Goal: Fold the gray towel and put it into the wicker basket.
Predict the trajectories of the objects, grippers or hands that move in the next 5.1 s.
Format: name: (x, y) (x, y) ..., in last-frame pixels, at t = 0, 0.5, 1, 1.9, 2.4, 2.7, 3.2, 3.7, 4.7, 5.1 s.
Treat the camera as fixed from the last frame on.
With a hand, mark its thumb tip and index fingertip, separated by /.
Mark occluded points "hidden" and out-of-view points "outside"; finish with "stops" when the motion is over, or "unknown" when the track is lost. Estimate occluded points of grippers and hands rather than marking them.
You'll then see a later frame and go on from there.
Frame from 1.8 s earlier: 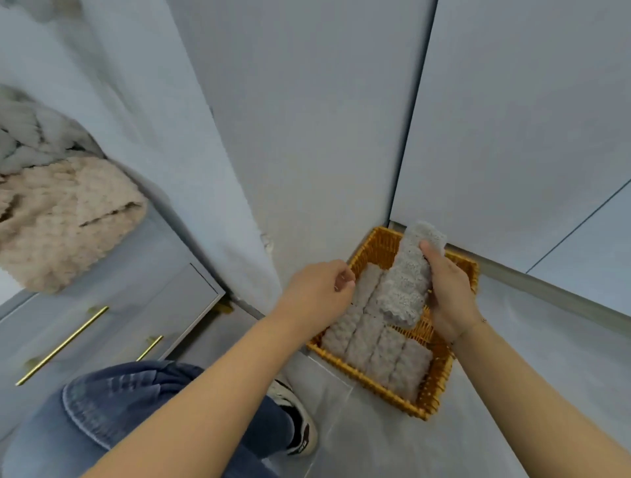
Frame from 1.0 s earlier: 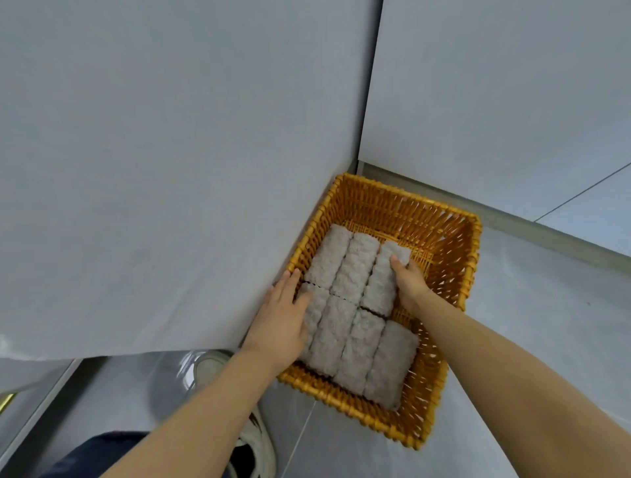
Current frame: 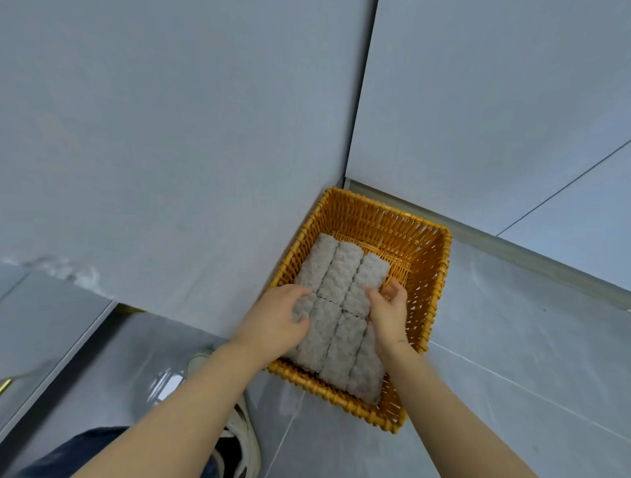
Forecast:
gray textured towel: (366, 284) (334, 404) hidden hidden hidden hidden hidden hidden hidden hidden
left hand: (308, 310)/(314, 282) (229, 347)/(248, 324) unknown
right hand: (367, 284)/(390, 278) (291, 338)/(268, 314) unknown

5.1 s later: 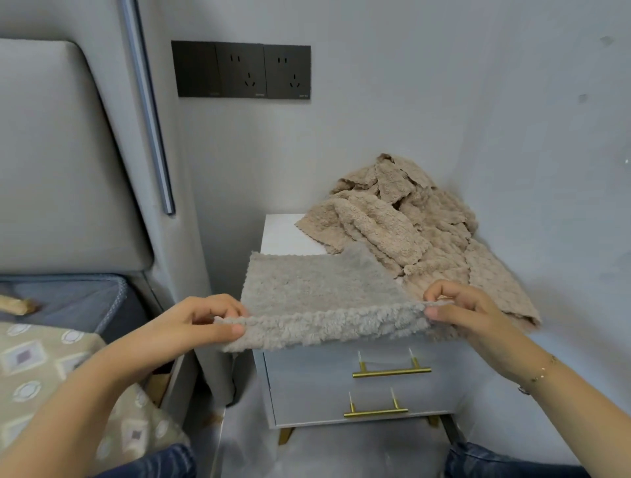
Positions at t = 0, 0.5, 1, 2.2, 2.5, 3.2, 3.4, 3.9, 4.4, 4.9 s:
gray textured towel: (327, 301) (316, 301) (303, 298) (290, 297) (302, 285) (312, 293) (309, 293) (307, 297) (293, 273) (291, 280)
left hand: (253, 333)/(240, 345) (245, 267)/(247, 285) (240, 271)/(237, 291) (259, 312)/(239, 324) (268, 295)/(246, 308) (278, 309)/(268, 315) (273, 304)/(264, 312) (263, 319)/(256, 315) (309, 329)/(309, 303) (275, 330)/(279, 286)
right hand: (421, 313)/(432, 315) (379, 255)/(394, 272) (357, 250)/(368, 257) (337, 230)/(336, 222) (315, 218)/(309, 202) (274, 232)/(277, 229) (275, 227)/(282, 231) (272, 231)/(282, 232) (293, 272)/(296, 249) (303, 304)/(303, 272)

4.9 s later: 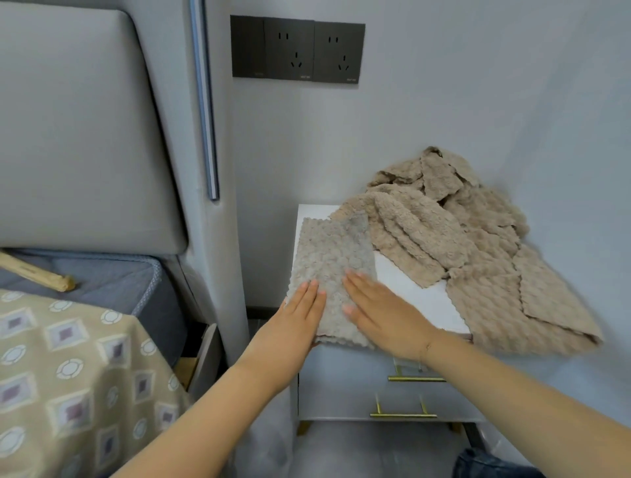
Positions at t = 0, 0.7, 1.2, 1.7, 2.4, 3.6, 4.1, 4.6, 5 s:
gray textured towel: (332, 276) (332, 278) (339, 274) (336, 273) (335, 273) (346, 285) (344, 283) (345, 283) (349, 301)
left hand: (313, 326)/(321, 282) (300, 341)/(306, 319) (317, 303)/(294, 317) (309, 296)/(290, 313) (308, 296)/(318, 290) (325, 300)/(289, 318) (321, 292)/(302, 280) (325, 311)/(319, 285) (321, 339)/(323, 314)
right hand: (345, 302)/(343, 268) (366, 332)/(348, 318) (369, 307)/(408, 319) (362, 287)/(403, 311) (372, 294)/(363, 292) (377, 302)/(413, 318) (372, 295)/(387, 283) (380, 312)/(374, 283) (382, 340)/(382, 306)

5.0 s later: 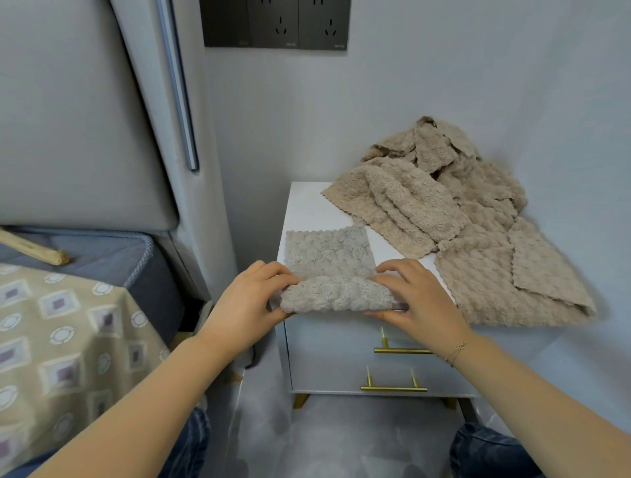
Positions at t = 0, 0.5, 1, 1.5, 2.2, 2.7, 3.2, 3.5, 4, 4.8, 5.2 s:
gray textured towel: (332, 273) (329, 266) (326, 261) (326, 262) (335, 271) (331, 251) (340, 258) (377, 246) (530, 309) outside outside
left hand: (303, 309)/(306, 286) (302, 283)/(289, 303) (302, 259)/(262, 284) (299, 259)/(304, 252) (307, 289)/(302, 262) (308, 238)/(289, 256) (331, 265)/(318, 267) (364, 259)/(350, 256) (510, 332)/(499, 327) outside outside
right hand: (364, 310)/(367, 279) (366, 274)/(384, 295) (352, 254)/(380, 278) (358, 261)/(351, 256) (358, 289)/(363, 263) (347, 233)/(376, 254) (350, 238)/(365, 250) (392, 215)/(393, 209) (563, 261)/(538, 245) outside outside

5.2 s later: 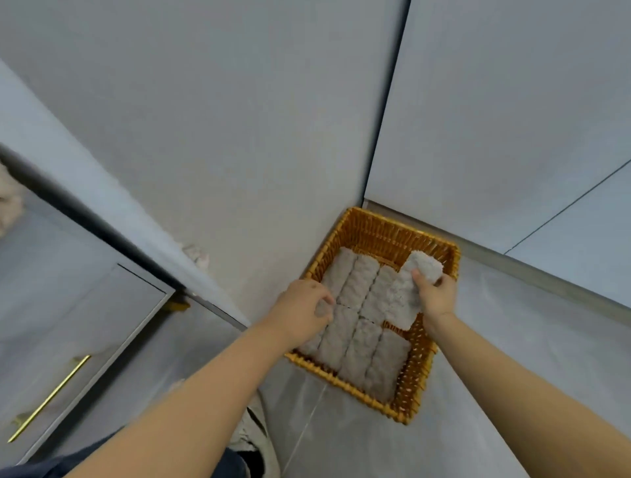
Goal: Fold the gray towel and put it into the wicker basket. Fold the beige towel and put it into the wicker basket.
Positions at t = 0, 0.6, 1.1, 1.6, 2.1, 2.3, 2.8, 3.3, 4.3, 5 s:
gray textured towel: (409, 290) (402, 305) (409, 301) (404, 306) (404, 306) (404, 306) hidden hidden hidden hidden
left hand: (332, 310)/(334, 301) (313, 321)/(322, 308) (311, 321)/(320, 308) (313, 311)/(322, 303) (129, 318)/(162, 296) outside outside outside outside outside
right hand: (415, 269)/(423, 275) (410, 291)/(423, 291) (390, 304)/(403, 290) (364, 325)/(357, 312) (218, 327)/(198, 313) outside outside outside outside outside

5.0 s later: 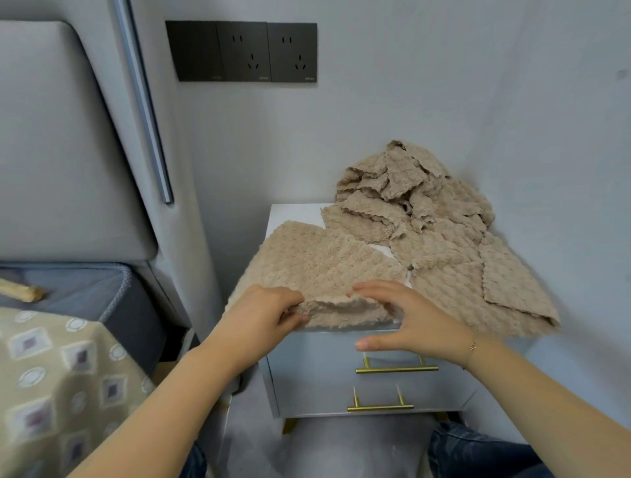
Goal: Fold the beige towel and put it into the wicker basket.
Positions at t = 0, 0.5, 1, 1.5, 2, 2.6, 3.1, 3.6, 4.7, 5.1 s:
beige textured towel: (317, 276) (325, 279) (334, 292) (334, 294) (330, 288) (304, 273) (305, 276) (301, 278) (305, 280) (311, 286)
left hand: (309, 311)/(288, 319) (267, 320)/(271, 316) (266, 262)/(269, 267) (266, 273)/(262, 280) (270, 269)/(262, 280) (247, 310)/(244, 293) (274, 305)/(253, 325) (262, 314)/(251, 328) (263, 307)/(266, 319) (268, 315)/(261, 326)
right hand: (354, 343)/(343, 292) (387, 284)/(379, 290) (413, 278)/(404, 282) (397, 257)/(409, 274) (386, 263)/(419, 271) (347, 225)/(348, 216) (334, 273)/(325, 267) (329, 341)/(335, 330) (335, 333)/(351, 332) (360, 332)/(383, 350)

